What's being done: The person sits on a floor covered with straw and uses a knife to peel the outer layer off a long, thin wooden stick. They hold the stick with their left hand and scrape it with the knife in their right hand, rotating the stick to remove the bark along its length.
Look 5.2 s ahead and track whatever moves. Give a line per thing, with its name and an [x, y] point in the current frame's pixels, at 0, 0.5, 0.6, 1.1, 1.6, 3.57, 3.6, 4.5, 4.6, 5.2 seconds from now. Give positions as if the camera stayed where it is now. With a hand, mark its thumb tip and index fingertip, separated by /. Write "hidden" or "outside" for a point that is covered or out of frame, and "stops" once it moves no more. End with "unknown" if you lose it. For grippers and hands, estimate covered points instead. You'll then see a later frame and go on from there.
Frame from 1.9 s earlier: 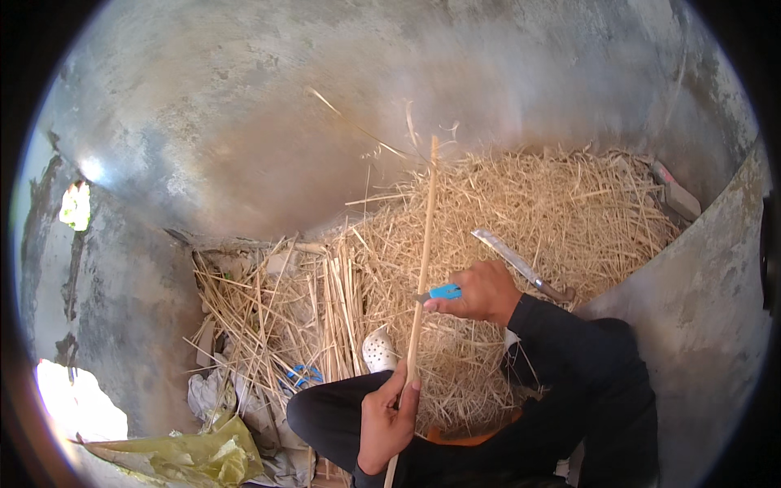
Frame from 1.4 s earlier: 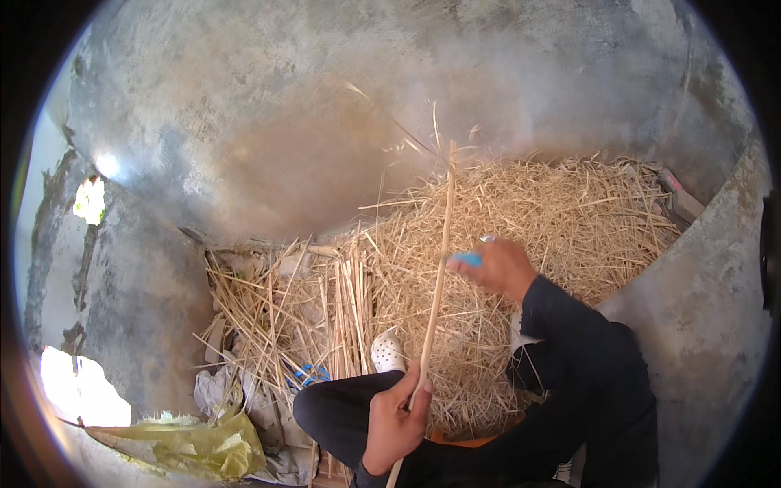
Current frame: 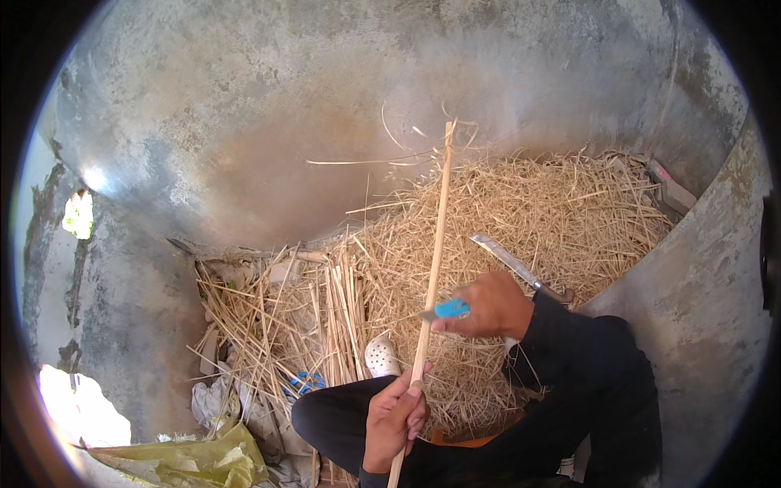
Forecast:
long thin wooden stick: [430, 305] [458, 310] [443, 303] [441, 300] [450, 306] [445, 312] [442, 306] [431, 307] [434, 306] [449, 311]
blue utility knife: [449, 310] [492, 217] [466, 283] [477, 253] [488, 218] [503, 211] [490, 243] [453, 289] [457, 285] [478, 239]
left hand: [418, 387]/[429, 366] [436, 398]/[448, 379] [427, 389]/[440, 371] [426, 389]/[439, 372] [432, 399]/[442, 379] [434, 404]/[432, 379] [428, 400]/[428, 376] [424, 398]/[424, 375] [427, 395]/[426, 370] [435, 413]/[440, 392]
right hand: [439, 337]/[472, 311] [475, 226]/[506, 236] [454, 308]/[482, 283] [460, 272]/[499, 257] [467, 233]/[506, 231] [484, 231]/[515, 244] [475, 256]/[507, 260] [441, 316]/[480, 290] [444, 313]/[483, 286] [462, 251]/[494, 255]

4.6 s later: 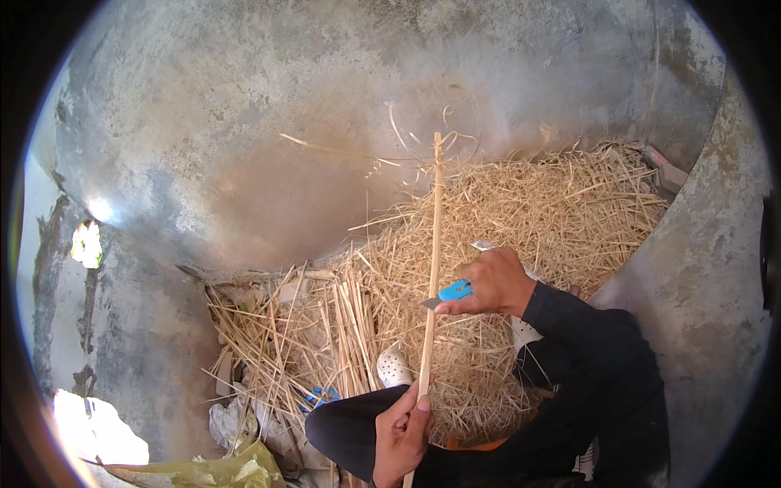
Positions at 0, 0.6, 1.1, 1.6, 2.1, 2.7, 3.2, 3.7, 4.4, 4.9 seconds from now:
long thin wooden stick: [431, 314] [446, 318] [442, 311] [434, 313] [452, 313] [423, 312] [439, 311] [433, 315] [431, 317] [431, 308]
blue utility knife: [453, 292] [472, 245] [466, 275] [450, 305] [479, 225] [449, 324] [470, 245] [452, 293] [459, 271] [448, 314]
left hand: [429, 400]/[429, 376] [438, 417]/[443, 396] [437, 414]/[439, 392] [429, 417]/[425, 394] [447, 420]/[442, 396] [421, 403]/[413, 379] [430, 412]/[428, 392] [430, 403]/[421, 380] [430, 421]/[428, 405] [430, 416]/[427, 398]
right hand: [442, 320]/[480, 290] [456, 259]/[490, 259] [452, 284]/[495, 280] [438, 329]/[477, 305] [461, 239]/[498, 235] [439, 338]/[482, 314] [451, 269]/[494, 265] [441, 314]/[478, 286] [443, 289]/[481, 283] [436, 327]/[475, 307]

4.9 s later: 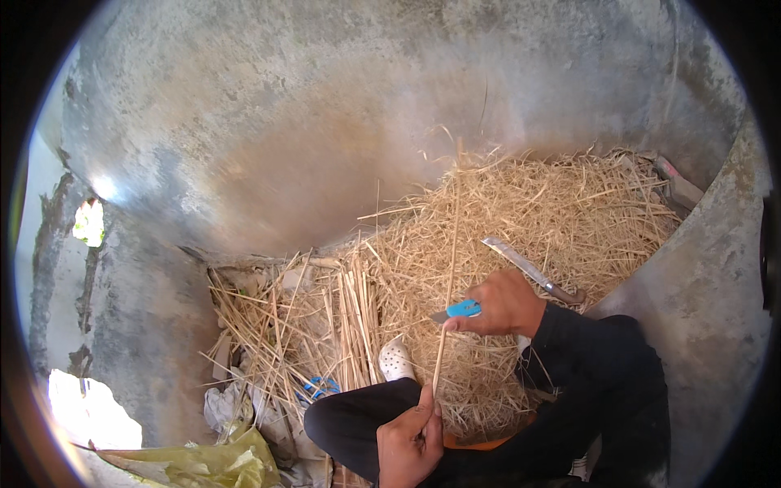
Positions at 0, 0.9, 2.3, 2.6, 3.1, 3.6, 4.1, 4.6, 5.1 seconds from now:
long thin wooden stick: [448, 303] [494, 313] [470, 302] [497, 309] [435, 294] [455, 301] [489, 314] [441, 306] [476, 312]
blue utility knife: [461, 310] [526, 196] [494, 237] [532, 201] [457, 313] [480, 248] [529, 187] [460, 301] [510, 198]
left hand: [440, 413]/[437, 395] [467, 421]/[465, 400] [458, 424]/[456, 401] [472, 425]/[478, 410] [422, 394]/[431, 384] [435, 413]/[442, 395] [465, 417]/[472, 396] [432, 407]/[435, 386] [453, 425]/[448, 404]
right hand: [449, 323]/[489, 305] [507, 198]/[542, 217] [477, 245]/[509, 256] [514, 199]/[541, 222] [444, 328]/[489, 317] [463, 264]/[498, 266] [510, 188]/[540, 205] [450, 325]/[487, 304] [491, 201]/[519, 221]

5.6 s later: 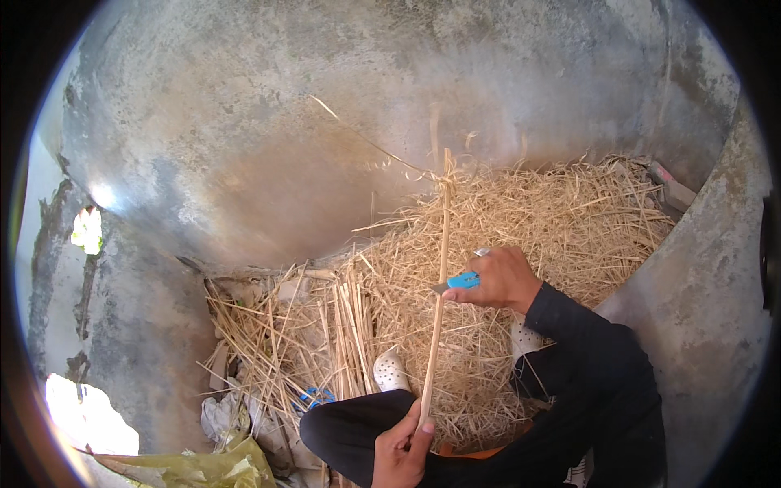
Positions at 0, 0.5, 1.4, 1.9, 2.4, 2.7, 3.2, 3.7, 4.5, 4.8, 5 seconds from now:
blue utility knife: [461, 282] [467, 291] [451, 323] [473, 258] [463, 293] [466, 289] [497, 231] [461, 310] [471, 274] [450, 317] [465, 283]
left hand: [432, 423]/[428, 402] [430, 420]/[433, 399] [433, 416]/[429, 396] [436, 423]/[433, 416] [435, 417]/[432, 416] [438, 422]/[435, 425] [430, 415]/[426, 395] [438, 422]/[433, 406] [437, 437]/[428, 416] [431, 435]/[425, 415] [440, 432]/[434, 411]
right hand: [447, 301]/[485, 282] [456, 297]/[482, 296] [441, 331]/[474, 314] [455, 272]/[493, 275] [448, 311]/[486, 293] [457, 293]/[495, 284] [479, 236]/[525, 254] [448, 330]/[479, 313] [454, 289]/[491, 289] [437, 337]/[476, 319] [452, 304]/[487, 285]

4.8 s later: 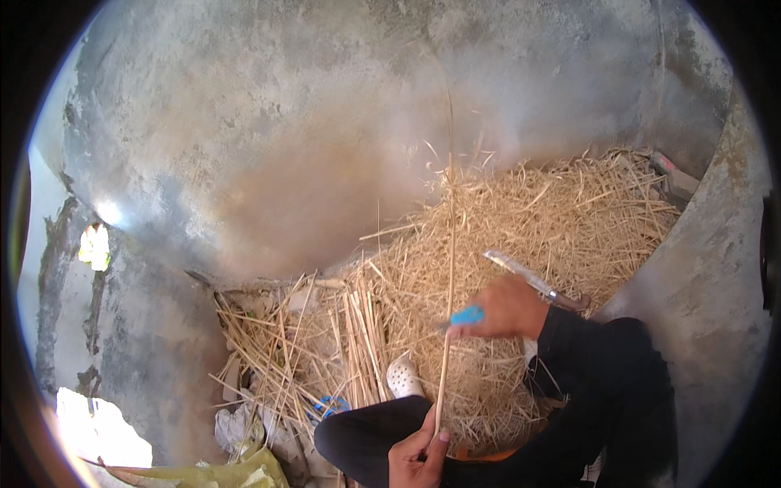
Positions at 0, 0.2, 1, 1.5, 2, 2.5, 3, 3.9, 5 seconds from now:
long thin wooden stick: [450, 310] [458, 309] [498, 304] [449, 309] [467, 309] [458, 303] [502, 312] [325, 226] [364, 235]
blue utility knife: [465, 317] [478, 282] [520, 184] [464, 324] [497, 238] [473, 312] [529, 209] [485, 279] [506, 220]
left hand: [449, 436]/[442, 416] [458, 433]/[451, 412] [478, 431]/[476, 411] [439, 425]/[440, 404] [453, 435]/[448, 410] [458, 428]/[449, 406] [473, 443]/[476, 436] [365, 252]/[358, 233] [370, 227]/[374, 215]
right hand: [452, 338]/[491, 318] [466, 304]/[500, 283] [515, 184]/[543, 218] [455, 342]/[494, 317] [478, 252]/[514, 256] [463, 321]/[499, 307] [506, 213]/[532, 233] [472, 288]/[488, 288] [486, 222]/[492, 222]

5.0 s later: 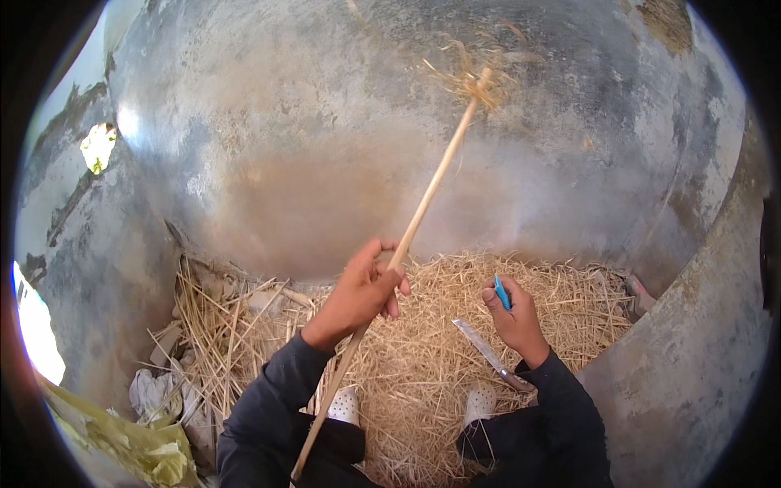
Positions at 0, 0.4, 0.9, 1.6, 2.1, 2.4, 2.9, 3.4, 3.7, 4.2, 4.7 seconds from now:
long thin wooden stick: [393, 266] [435, 335] [442, 351] [448, 372] [462, 384] [435, 374] [457, 382] [440, 368] [435, 363] [446, 374] [418, 377]
blue utility knife: [502, 294] [478, 316] [469, 325] [483, 313] [511, 293] [474, 336] [503, 295] [470, 329] [448, 360] [478, 314] [474, 325]
left hand: [404, 262]/[405, 253] [435, 342]/[440, 336] [433, 382]/[432, 391] [422, 429]/[428, 435] [429, 448]/[434, 455] [414, 426]/[426, 431] [425, 443]/[430, 448] [418, 430]/[425, 422] [415, 428]/[423, 415] [419, 438]/[429, 425] [403, 432]/[413, 419]
right hand: [488, 291]/[488, 293] [461, 322]/[488, 325] [450, 339]/[473, 341] [462, 328]/[483, 332] [493, 291]/[518, 307] [461, 339]/[483, 351] [471, 306]/[489, 323] [448, 346]/[470, 348] [430, 381]/[460, 369] [455, 326]/[484, 331] [460, 329]/[484, 345]

